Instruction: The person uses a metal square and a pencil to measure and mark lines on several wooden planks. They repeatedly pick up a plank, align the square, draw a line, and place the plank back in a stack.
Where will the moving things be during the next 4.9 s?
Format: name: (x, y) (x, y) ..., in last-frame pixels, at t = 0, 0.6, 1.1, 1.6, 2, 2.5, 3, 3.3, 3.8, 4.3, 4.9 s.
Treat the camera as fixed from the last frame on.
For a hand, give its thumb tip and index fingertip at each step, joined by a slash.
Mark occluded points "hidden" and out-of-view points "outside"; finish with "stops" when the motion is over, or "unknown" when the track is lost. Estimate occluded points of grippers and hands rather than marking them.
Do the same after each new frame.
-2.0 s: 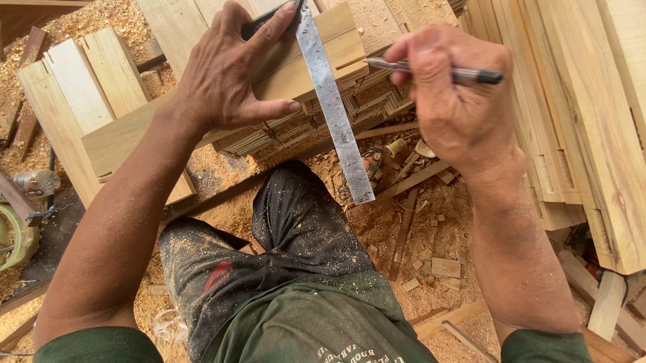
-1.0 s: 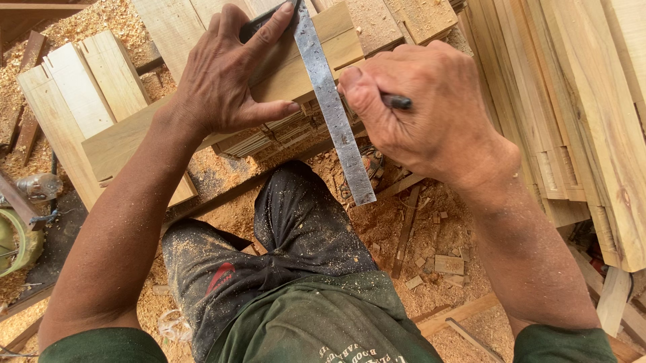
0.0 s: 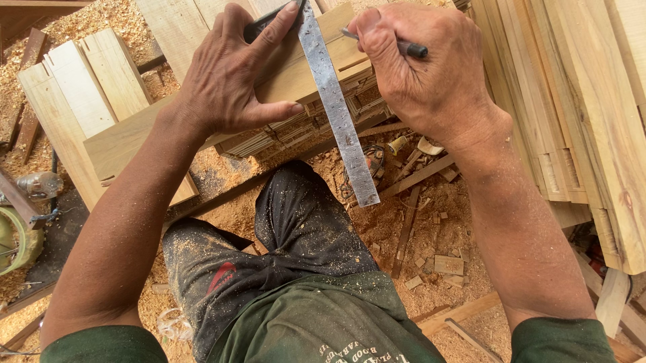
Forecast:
metal try square with black handle: (332, 98) (334, 98) (333, 100) (263, 220) (77, 230) (179, 137) (233, 130) (222, 124) stops
pen with black cap: (386, 41) (370, 26) (430, 52) (327, 61) (93, 80) (76, 134) (141, 117) (100, 116) (70, 127) (118, 157) (128, 157)
yellowish slotted wooden plank: (225, 96) (227, 95) (221, 104) (185, 128) (185, 128) (185, 128) (217, 72) (225, 61) (221, 66) (225, 63) (234, 59)
left hand: (298, 116)/(285, 9) (299, 118)/(287, 10) (294, 119)/(283, 18) (276, 114)/(260, 108) (150, 137)/(157, 134) (126, 154)/(111, 145) (169, 131)/(194, 144) (146, 131)/(112, 110) (86, 161)/(107, 159) (123, 149)/(122, 144) (134, 149)/(127, 141)
right hand: (372, 26)/(359, 39) (363, 19)/(356, 33) (411, 22)/(384, 61) (287, 45)/(276, 54) (129, 122)/(120, 115) (141, 44)/(181, 59) (169, 43)/(201, 42) (185, 61)/(214, 49) (182, 63)/(196, 46) (180, 63)/(191, 43) (185, 60)/(197, 42)

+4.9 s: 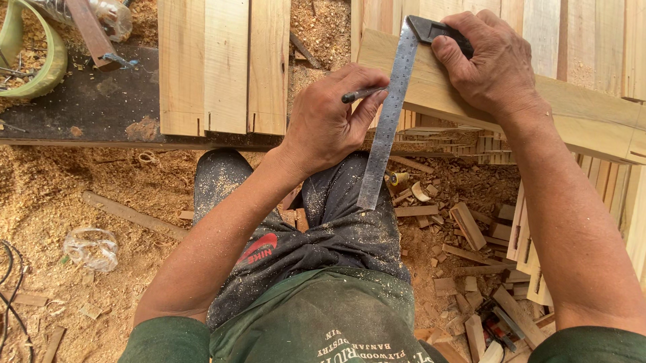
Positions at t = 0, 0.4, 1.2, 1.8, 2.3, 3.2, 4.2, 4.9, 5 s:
metal try square with black handle: (392, 109) (391, 107) (391, 108) (423, 104) (392, 247) (321, 266) (320, 250) (320, 244) (322, 249)
pen with black cap: (364, 93) (365, 97) (385, 60) (398, 55) (443, 103) (158, 20) (520, 16) (422, 17) (421, 30)
yellowish slotted wooden plank: (507, 99) (506, 97) (513, 100) (516, 116) (528, 115) outside outside stops
grey-brown slotted wooden plank: (543, 38) (543, 38) (543, 38) (543, 38) (543, 38) (543, 38) (543, 38) (492, 39) (494, 46)
left hand: (383, 95)/(384, 83) (384, 98)/(382, 95) (400, 53)/(399, 44) (396, 80)/(383, 82) (413, 127)/(404, 97) (186, 50)/(165, 51) (501, 85)/(478, 23) (421, 99)/(395, 72) (423, 96)/(411, 75)
right hand: (439, 43)/(448, 34) (440, 42)/(448, 33) (435, 43)/(445, 35) (491, 52)/(500, 60) (444, 238)/(440, 231) (371, 242)/(373, 232) (369, 235)/(370, 228) stops

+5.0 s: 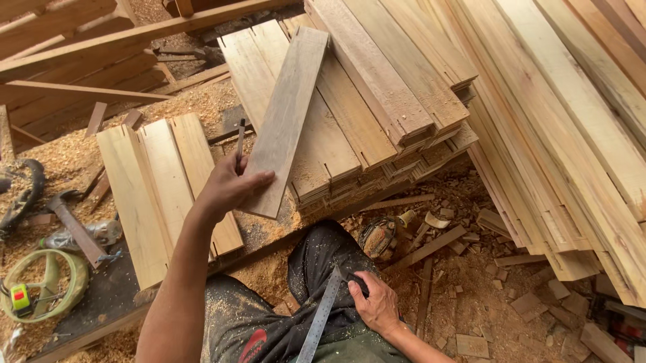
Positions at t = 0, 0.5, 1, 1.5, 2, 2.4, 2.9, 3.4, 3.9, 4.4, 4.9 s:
metal try square with black handle: (321, 317) (318, 318) (316, 318) (319, 319) (324, 287) (272, 187) (248, 190) (248, 190) (243, 191) stops
pen with black cap: (240, 143) (243, 153) (214, 200) (230, 182) (237, 197) (162, 154) (118, 179) (165, 200) (179, 201) (180, 202) (194, 185)
grey-brown slotted wooden plank: (286, 121) (292, 118) (275, 160) (298, 147) (316, 165) (310, 161) (315, 138) stops
left hand: (272, 172)/(262, 164) (253, 197)/(228, 170) (204, 227)/(197, 201) (238, 210)/(221, 188) (243, 220)/(226, 199) (179, 168)/(172, 185) (134, 193)/(157, 200) (174, 194)/(178, 196) (191, 194)/(190, 195) (193, 196)/(193, 197) (200, 176)/(202, 176)
right hand: (350, 281)/(355, 276) (350, 281)/(355, 275) (349, 281)/(354, 276) (350, 283)/(356, 277) (361, 240)/(361, 233) (279, 131)/(285, 125) (244, 136)/(242, 128) (244, 136)/(235, 125) (239, 137)/(233, 128) stops

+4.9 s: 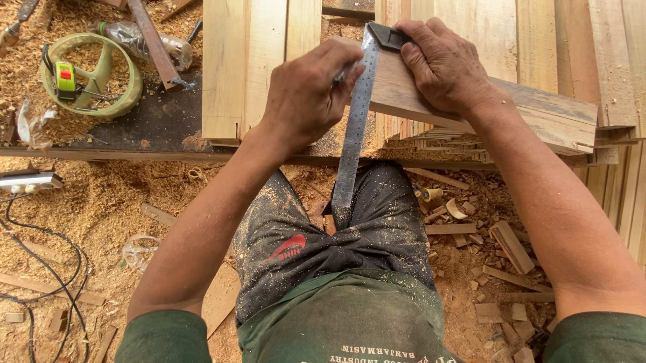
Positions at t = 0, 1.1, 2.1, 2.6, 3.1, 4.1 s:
metal try square with black handle: (357, 109) hidden (455, 144) (483, 155) (475, 159) (478, 157)
pen with black cap: (343, 73) hidden (549, 209) (581, 204) (577, 186) (571, 157)
grey-brown slotted wooden plank: (462, 96) (384, 58) (384, 58) (401, 83) (409, 85) (456, 96)
left hand: (360, 67)/(357, 68) (462, 58)/(470, 31) (488, 58)/(483, 56) (487, 136)/(517, 82) (470, 148)/(511, 81) (476, 147)/(522, 84)
right hand: (406, 45)/(399, 29) (465, 66)/(440, 79) (591, 199)/(530, 184) (609, 194)/(562, 174) (603, 177)/(552, 164) (590, 146)/(547, 165)

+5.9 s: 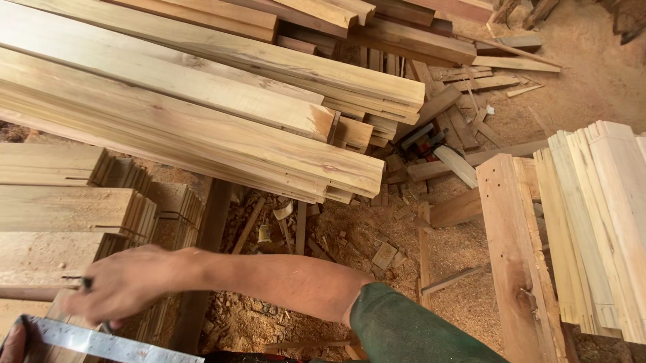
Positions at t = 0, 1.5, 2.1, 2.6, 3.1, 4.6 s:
metal try square with black handle: (101, 344) (230, 260) (156, 347) (143, 361) (151, 344) (156, 344)
pen with black cap: (95, 302) (260, 285) (190, 345) (173, 347) (195, 287) (127, 333)
grey-brown slotted wooden plank: (63, 338) (63, 338) (63, 338) (63, 338) outside outside
left hand: (91, 359)/(34, 324) outside outside outside outside/(58, 339) outside/(54, 341)
right hand: (78, 309)/(103, 312) (235, 271)/(234, 294) (158, 353)/outside (151, 360)/outside (163, 288)/(167, 304) (86, 355)/(144, 336)

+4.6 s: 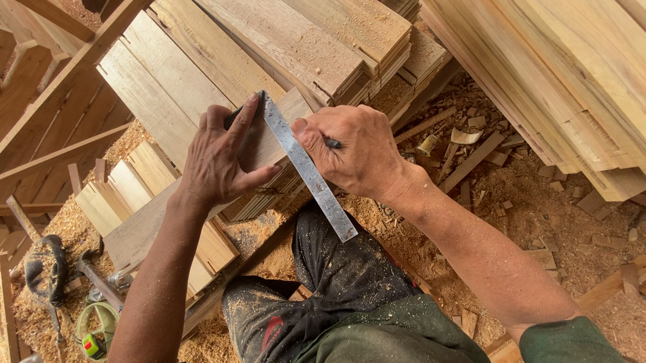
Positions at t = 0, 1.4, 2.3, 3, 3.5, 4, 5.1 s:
metal try square with black handle: (304, 163) (291, 163) (310, 300) (266, 310) (252, 258) (212, 227) (207, 239)
pen with black cap: (321, 139) (340, 126) (219, 248) (176, 253) (90, 334) (119, 328) (123, 317)
grey-brown slotted wooden plank: (212, 179) (196, 202) (196, 202) (196, 202) (196, 202) (225, 170) (206, 184)
left hand: (278, 173)/(251, 99) (251, 145)/(228, 131) (244, 285)/(245, 270) (212, 251)/(212, 240) (139, 334)/(126, 328) (129, 340)/(139, 331) (124, 313)/(123, 310)
right hand: (297, 130)/(320, 152) (312, 111)/(320, 143) (197, 266)/(212, 265) (196, 294)/(196, 311) (185, 205)/(192, 204) (168, 185)/(175, 167) (160, 195)/(151, 185)

